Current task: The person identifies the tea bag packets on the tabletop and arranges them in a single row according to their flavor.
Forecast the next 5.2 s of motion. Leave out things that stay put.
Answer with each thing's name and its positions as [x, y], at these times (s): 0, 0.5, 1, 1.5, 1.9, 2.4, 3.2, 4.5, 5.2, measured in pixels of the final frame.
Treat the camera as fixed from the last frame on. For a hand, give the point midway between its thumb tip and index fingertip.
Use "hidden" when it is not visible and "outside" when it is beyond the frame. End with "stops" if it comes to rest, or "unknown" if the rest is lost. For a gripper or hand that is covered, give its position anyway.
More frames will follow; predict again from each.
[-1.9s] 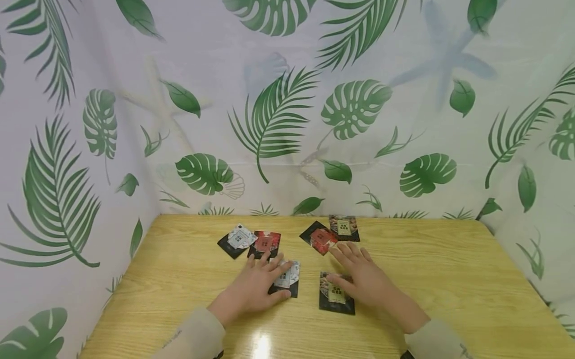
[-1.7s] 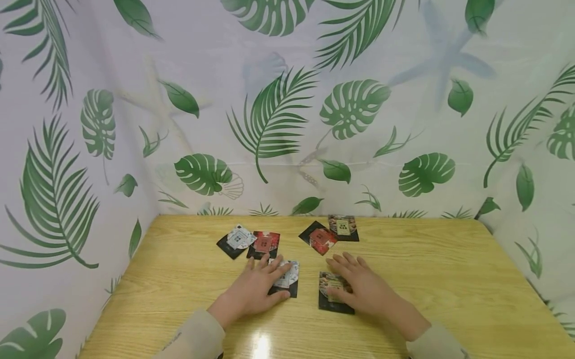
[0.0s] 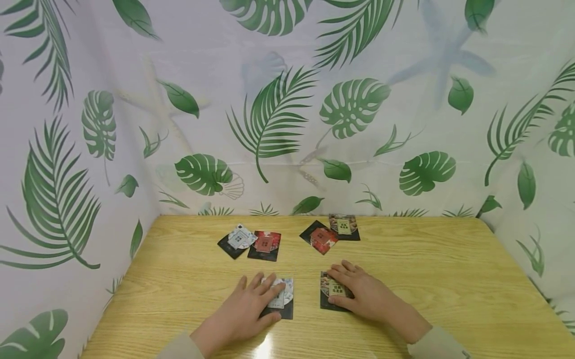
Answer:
white and black tea packet: [278, 294] [276, 303] [273, 312] stops
red and black tea packet: [264, 245] [264, 245] [264, 245] [264, 245] [264, 245] [264, 245] [264, 245] [264, 245] [276, 245]

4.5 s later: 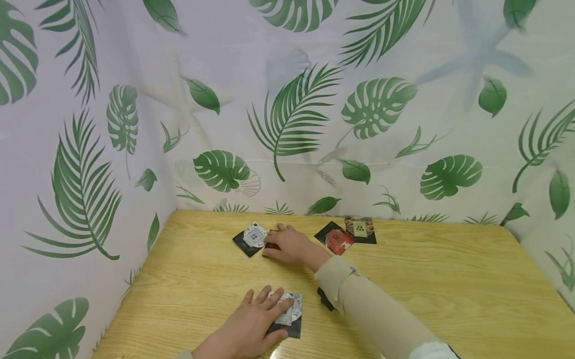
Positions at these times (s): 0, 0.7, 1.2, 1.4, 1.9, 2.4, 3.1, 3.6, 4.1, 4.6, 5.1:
white and black tea packet: [251, 239] [255, 242] [270, 251] [277, 254] [285, 261] [296, 272] [311, 278] [317, 281] [327, 285] [329, 288] [327, 297]
red and black tea packet: [277, 245] [290, 245] [299, 244] [304, 246] [309, 247] [316, 250] [321, 250] stops
right hand: [273, 240] [270, 238] [284, 243] [285, 248] [294, 257] [308, 266] [320, 272] [327, 276] [337, 280] [339, 282] [338, 288]

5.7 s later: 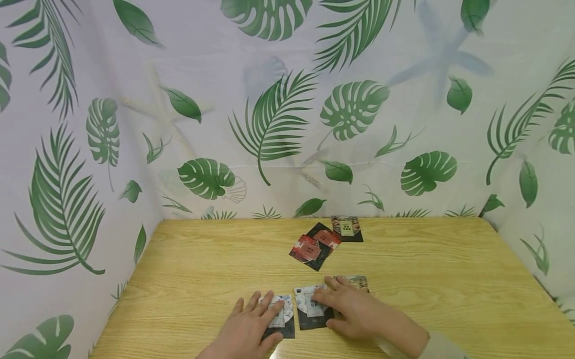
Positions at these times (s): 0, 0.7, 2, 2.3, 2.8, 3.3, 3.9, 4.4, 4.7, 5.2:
green and black tea packet: [351, 294] [351, 294] [351, 294] [353, 295] [353, 295] [353, 297] [353, 303] [354, 311] stops
right hand: [324, 298] [323, 304] [340, 280] [347, 278] [348, 281] [348, 287] [347, 293] [347, 300] [349, 294] [355, 243]

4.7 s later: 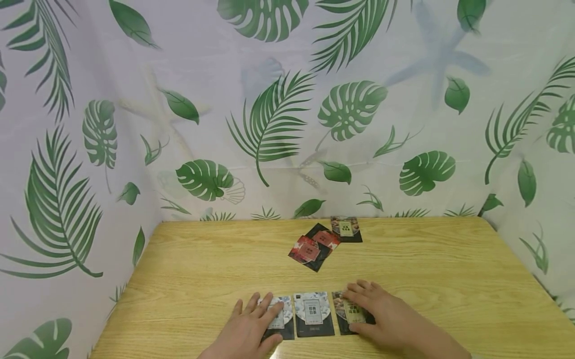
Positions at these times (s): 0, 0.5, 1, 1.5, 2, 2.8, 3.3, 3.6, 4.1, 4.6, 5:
green and black tea packet: [346, 229] [346, 229] [346, 230] [346, 230] [348, 230] [359, 238] [363, 243] [366, 246] [371, 254] [379, 267] [386, 278]
right hand: [348, 295] [355, 243] [350, 226] [346, 221] [347, 222] [356, 229] [361, 234] [363, 237] [368, 244] [374, 256] [379, 267]

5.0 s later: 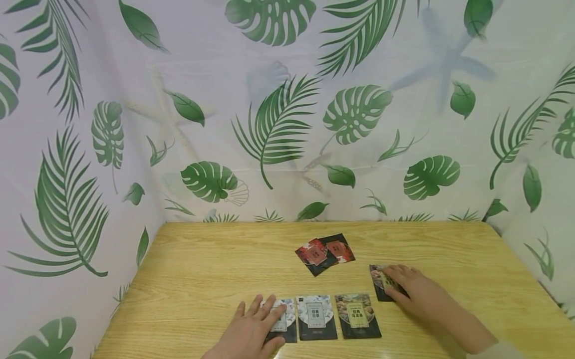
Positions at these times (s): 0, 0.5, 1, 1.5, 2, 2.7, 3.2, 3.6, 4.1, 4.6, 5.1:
green and black tea packet: [389, 282] [396, 297] [400, 307] [403, 315] stops
red and black tea packet: [337, 249] [337, 249] [337, 249] [337, 249] [337, 249] [337, 249] [337, 249] [338, 249] [346, 248] [352, 254] [351, 252]
right hand: [383, 271] [388, 284] [391, 294] [393, 303] [392, 294] [360, 245] [349, 234] [341, 235] [349, 241] stops

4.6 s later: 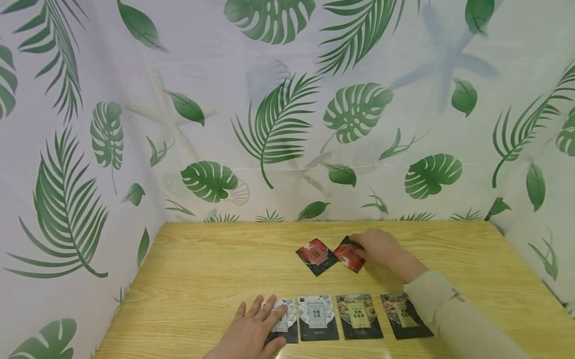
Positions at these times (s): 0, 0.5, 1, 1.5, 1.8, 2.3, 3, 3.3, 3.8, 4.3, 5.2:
red and black tea packet: [352, 254] [351, 252] [353, 252] [355, 254] [362, 255] [376, 258] [398, 258] [405, 261] [415, 271] [424, 281] [440, 302]
right hand: [355, 240] [352, 243] [350, 241] [352, 243] [358, 245] [371, 247] [392, 248] [398, 251] [407, 259] [416, 267] [428, 284]

